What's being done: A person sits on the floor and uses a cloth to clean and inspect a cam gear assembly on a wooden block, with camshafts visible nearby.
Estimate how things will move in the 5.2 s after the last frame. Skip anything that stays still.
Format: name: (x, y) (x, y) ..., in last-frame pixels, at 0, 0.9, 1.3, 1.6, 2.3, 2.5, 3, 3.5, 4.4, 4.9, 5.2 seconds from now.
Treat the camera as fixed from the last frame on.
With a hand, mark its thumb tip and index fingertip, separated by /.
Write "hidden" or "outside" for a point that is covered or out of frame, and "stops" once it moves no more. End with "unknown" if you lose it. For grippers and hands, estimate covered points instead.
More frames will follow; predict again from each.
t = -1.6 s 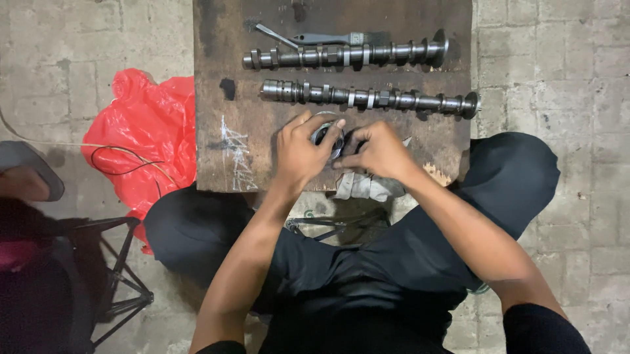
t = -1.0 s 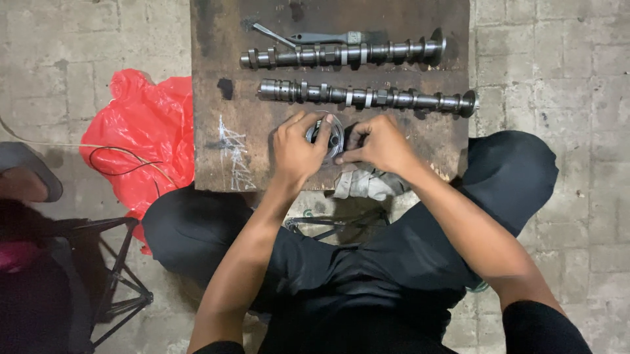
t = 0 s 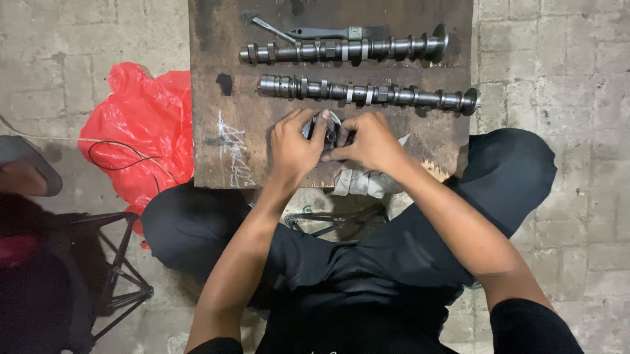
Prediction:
right hand: (332, 158)/(342, 150) (344, 151)/(355, 142) (340, 152)/(343, 147) (342, 154)/(346, 149) (341, 149)/(345, 145) (342, 147)/(345, 142) (354, 145)/(352, 142) (354, 139)/(354, 139) (349, 139)/(350, 140) (346, 147)/(347, 150) (349, 130)/(349, 133)

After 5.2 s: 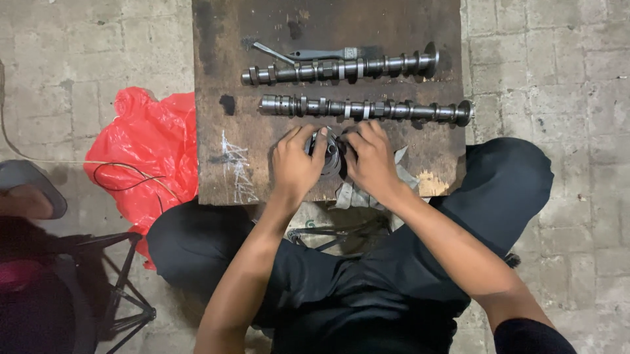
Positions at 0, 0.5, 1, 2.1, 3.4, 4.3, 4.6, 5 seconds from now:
left hand: (320, 132)/(320, 137) (319, 133)/(322, 137) (324, 136)/(324, 139) (320, 134)/(324, 136) (324, 138)/(326, 139) (309, 139)/(311, 135) (306, 134)/(317, 132) (322, 160)/(309, 147)
right hand: (345, 143)/(346, 146) (339, 175)/(339, 178) (343, 150)/(346, 148) (344, 166)/(342, 163) (344, 156)/(343, 155) (358, 161)/(357, 159) (355, 156)/(361, 155) (355, 155)/(356, 151)

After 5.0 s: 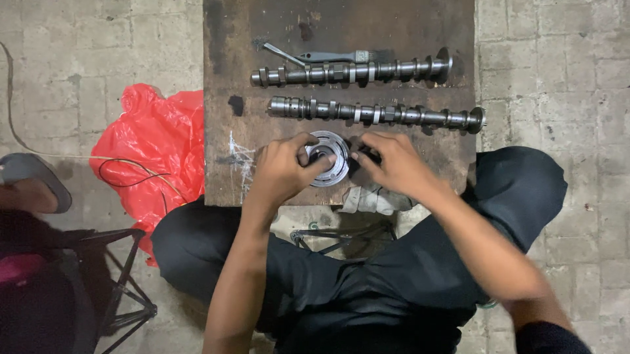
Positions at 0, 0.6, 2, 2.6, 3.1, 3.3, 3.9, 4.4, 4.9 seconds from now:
small sandpaper scrap: (358, 149) (363, 145) (342, 142) (343, 148) (343, 149) (348, 158) hidden hidden hidden
left hand: (327, 162)/(314, 148) (327, 167)/(322, 158) (321, 163)/(328, 152) (322, 162)/(328, 149) (325, 165)/(330, 150) (328, 165)/(331, 151) (333, 155)/(327, 149) (343, 188)/(336, 137) (343, 186)/(336, 133)
right hand: (361, 158)/(362, 154) (368, 153)/(367, 148) (339, 153)/(354, 148) (339, 157)/(353, 142) (342, 160)/(346, 149) (351, 168)/(351, 156) (346, 171)/(346, 162) (344, 177)/(348, 173) (346, 167)/(345, 157)

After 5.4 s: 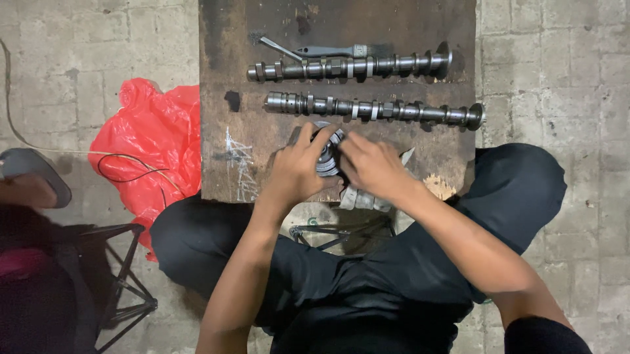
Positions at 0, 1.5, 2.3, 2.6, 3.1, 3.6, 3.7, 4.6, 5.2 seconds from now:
small sandpaper scrap: hidden (345, 142) (341, 151) (339, 153) (340, 155) (341, 153) (340, 151) (337, 151) (342, 146)
left hand: (334, 179)/(335, 127) (343, 157)/(344, 144) (334, 154)/(339, 154) (333, 158)/(338, 158) (334, 160)/(334, 159) (331, 155)/(333, 160) (330, 151)/(332, 158) (327, 145)/(327, 156) (323, 143)/(322, 148)

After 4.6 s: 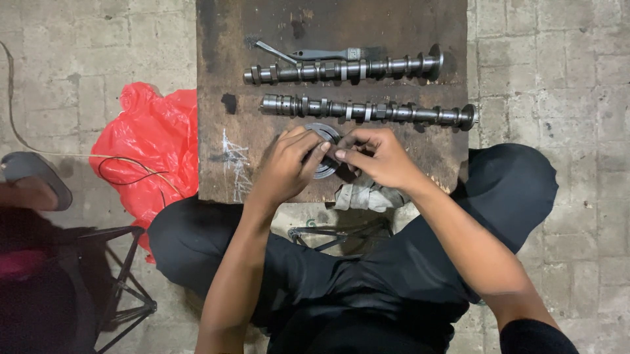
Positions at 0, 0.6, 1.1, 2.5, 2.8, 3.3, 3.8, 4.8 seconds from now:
small sandpaper scrap: (335, 149) (339, 145) (338, 145) (337, 147) (337, 147) (342, 139) stops
creased gray-olive sandpaper sheet: hidden hidden hidden (424, 101) (424, 101) (424, 101) (428, 94) (337, 131)
left hand: (324, 142)/(324, 154) (320, 141)/(319, 146) (292, 121)/(283, 145) (327, 157)/(333, 152) (327, 161)/(334, 151) (304, 136)/(312, 129) (284, 134)/(286, 123) (335, 155)/(329, 125)
right hand: (343, 153)/(339, 152) (347, 146)/(347, 145) (347, 148)/(347, 144) (341, 153)/(338, 154) (342, 152)/(339, 154) (341, 155)/(336, 149) (412, 126)/(426, 101) (342, 158)/(347, 119)

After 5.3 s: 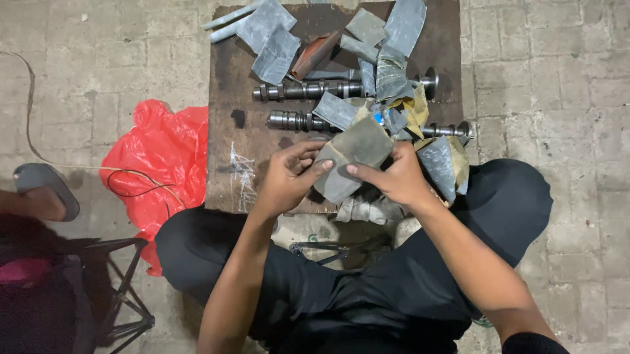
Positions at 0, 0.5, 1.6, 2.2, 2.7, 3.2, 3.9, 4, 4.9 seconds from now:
creased gray-olive sandpaper sheet: (351, 159) (339, 171) (344, 196) (344, 191) (344, 187) (341, 182) (336, 167) (334, 164) (341, 156)
left hand: (331, 162)/(333, 145) (313, 161)/(320, 153) (337, 184)/(338, 181) (336, 182)/(335, 173) (334, 177)/(335, 180) (333, 175)/(335, 172) (321, 151)/(320, 150) (318, 147)/(320, 147) (326, 164)/(326, 158)
right hand: (355, 168)/(357, 157) (361, 190)/(355, 176) (355, 186)/(344, 189) (352, 174)/(353, 187) (349, 167)/(348, 179) (356, 166)/(356, 179) (349, 184)/(344, 167) (345, 175)/(341, 162) (350, 171)/(348, 158)

